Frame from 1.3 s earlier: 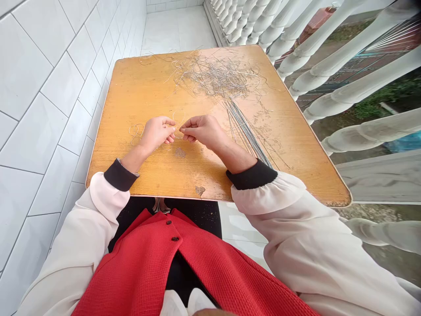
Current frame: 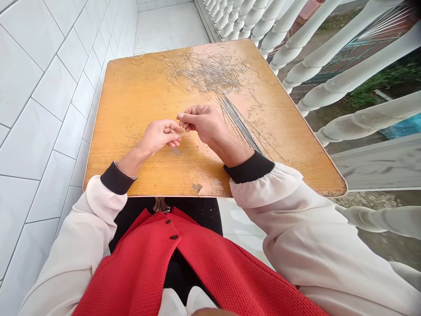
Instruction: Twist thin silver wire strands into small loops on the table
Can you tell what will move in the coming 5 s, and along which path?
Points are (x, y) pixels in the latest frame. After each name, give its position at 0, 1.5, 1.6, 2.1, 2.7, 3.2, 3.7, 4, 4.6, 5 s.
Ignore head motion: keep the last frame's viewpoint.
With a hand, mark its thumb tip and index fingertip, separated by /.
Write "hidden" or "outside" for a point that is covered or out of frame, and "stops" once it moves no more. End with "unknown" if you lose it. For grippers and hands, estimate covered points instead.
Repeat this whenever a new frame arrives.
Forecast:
thin silver wire curled into an S-shaped loop: (182, 128) (179, 128) (179, 135) (175, 135) stops
left hand: (179, 137)/(181, 133) (170, 123)/(168, 129) (162, 111)/(160, 122) (156, 122)/(160, 119) (158, 152)/(160, 135) (143, 155)/(147, 144) (137, 151)/(145, 146) (140, 156)/(146, 147) (154, 160)/(161, 149) (169, 166)/(170, 147)
right hand: (172, 116)/(184, 121) (173, 126)/(183, 128) (173, 136)/(182, 134) (180, 134)/(174, 130) (170, 148)/(165, 138) (183, 148)/(175, 149) (174, 148)/(171, 150) (176, 149)/(169, 148) (185, 143)/(174, 145) (177, 144)/(166, 132)

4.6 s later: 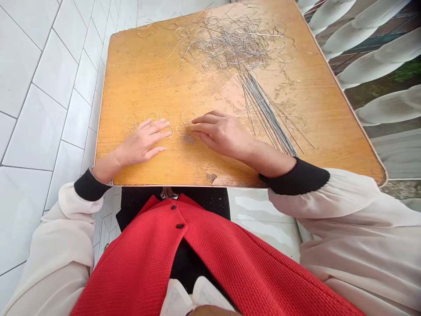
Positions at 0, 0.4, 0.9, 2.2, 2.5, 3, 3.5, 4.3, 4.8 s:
thin silver wire curled into an S-shaped loop: (185, 123) (184, 122) (183, 123) (181, 114) (179, 114) (180, 112) (178, 111) (184, 119) (188, 119)
left hand: (164, 149)/(171, 137) (179, 154)/(180, 134) (175, 129)/(177, 136) (177, 109)/(174, 108) (175, 110)/(178, 112) (173, 113)/(177, 115) (171, 111)/(175, 115) (177, 118)/(185, 117) (184, 114)/(186, 120)
right hand: (197, 130)/(185, 132) (188, 131)/(176, 118) (188, 124)/(179, 119) (175, 117)/(185, 123) (178, 120)/(182, 123) (188, 113)/(178, 114) (182, 115)/(176, 112) (183, 112)/(190, 118) (185, 107)/(193, 114)

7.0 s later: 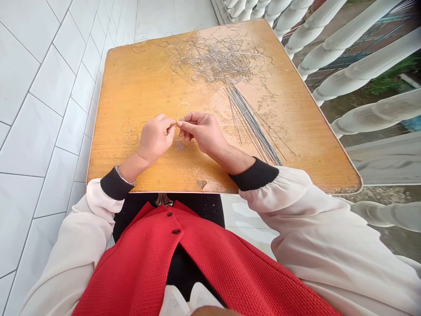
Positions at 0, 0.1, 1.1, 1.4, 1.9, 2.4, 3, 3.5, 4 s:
thin silver wire curled into an S-shaped loop: (179, 117) (179, 117) (182, 113) (182, 110) (178, 122) (175, 130) (171, 125) (177, 128) (185, 127)
left hand: (170, 127)/(173, 132) (170, 128)/(174, 130) (177, 128)/(176, 127) (175, 125)/(174, 126) (172, 122)/(170, 126) (176, 112)/(175, 123) (162, 98)/(163, 117) (163, 104)/(169, 116) (162, 114)/(168, 116)
right hand: (170, 123)/(182, 129) (171, 123)/(182, 128) (175, 117)/(182, 123) (174, 116)/(181, 120) (178, 125)/(179, 121) (171, 130)/(177, 131) (172, 118)/(173, 126) (176, 116)/(175, 124) (181, 121)/(183, 119)

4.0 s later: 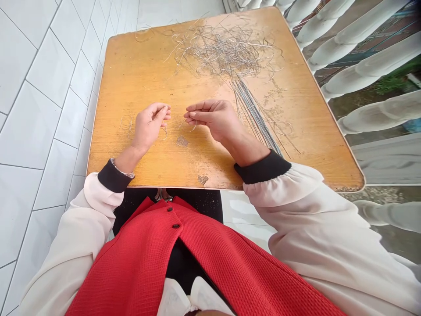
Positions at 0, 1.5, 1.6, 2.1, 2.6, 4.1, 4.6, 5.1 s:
thin silver wire curled into an S-shaped loop: (187, 121) (185, 125) (183, 127) (175, 129) (171, 127) stops
thin silver wire strand: hidden hidden hidden hidden hidden hidden (179, 57) (201, 10)
left hand: (164, 107)/(171, 109) (163, 140)/(165, 125) (162, 139)/(165, 126) (155, 136)/(164, 123) (150, 127)/(155, 115) (153, 119)/(153, 113) (149, 119)/(150, 114) (149, 120)/(151, 117)
right hand: (183, 115)/(186, 112) (193, 122)/(193, 121) (186, 127)/(187, 123) (178, 120)/(175, 118) (178, 137)/(172, 131) unknown

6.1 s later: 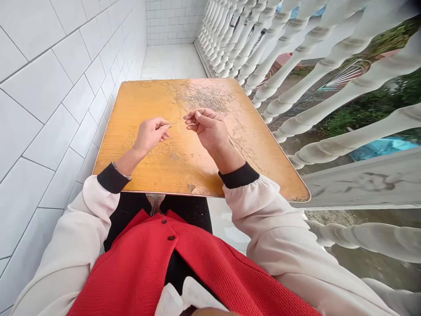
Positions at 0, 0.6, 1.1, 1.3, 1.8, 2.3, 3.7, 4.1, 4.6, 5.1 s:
thin silver wire strand: (180, 120) (167, 125) (168, 140) (167, 134) (168, 131) (169, 130) (168, 128) (170, 133) (168, 136) (161, 129)
left hand: (169, 127)/(170, 130) (156, 122)/(157, 122) (163, 129)/(163, 130) (163, 120)/(164, 127) (171, 133)/(172, 137) (163, 136)/(163, 140) (169, 122)/(166, 133) (171, 127)/(171, 132) (172, 132)/(174, 136) (165, 125)/(169, 130)
right hand: (189, 109)/(190, 117) (183, 132)/(183, 133) (163, 150)/(165, 151) (163, 146)/(166, 150) (167, 144)/(164, 147) (175, 140)/(171, 143) (169, 137)/(167, 133) (167, 136)/(164, 129) (163, 141)/(165, 125) (166, 144)/(165, 149)

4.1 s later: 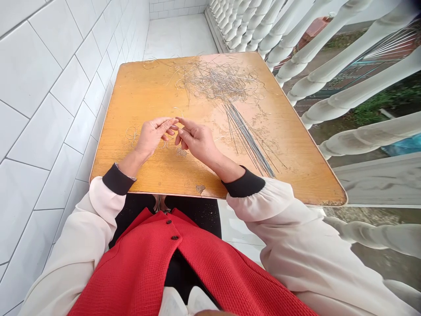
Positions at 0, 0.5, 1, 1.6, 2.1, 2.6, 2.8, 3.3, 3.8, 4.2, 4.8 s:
thin silver wire strand: (175, 124) (173, 128) (165, 120) (165, 123) (172, 122) (174, 126) (175, 128) (175, 130) (176, 124) stops
left hand: (177, 116)/(177, 123) (177, 123)/(180, 128) (169, 114)/(174, 120) (162, 113)/(164, 119) (171, 125)/(173, 132) (172, 128)/(173, 136) (175, 130)/(175, 138) (174, 131)/(174, 138) (172, 121)/(174, 133) (177, 128)/(175, 139) (174, 123)/(173, 137)
right hand: (173, 128)/(169, 119) (167, 133)/(169, 115) (170, 137)/(170, 143) (181, 129)/(186, 133) (181, 116)/(179, 125) (182, 135)/(173, 132) (181, 136)/(174, 137) (179, 135)/(174, 142) (175, 128)/(177, 133) (172, 131)/(175, 133) (172, 133)/(177, 138)

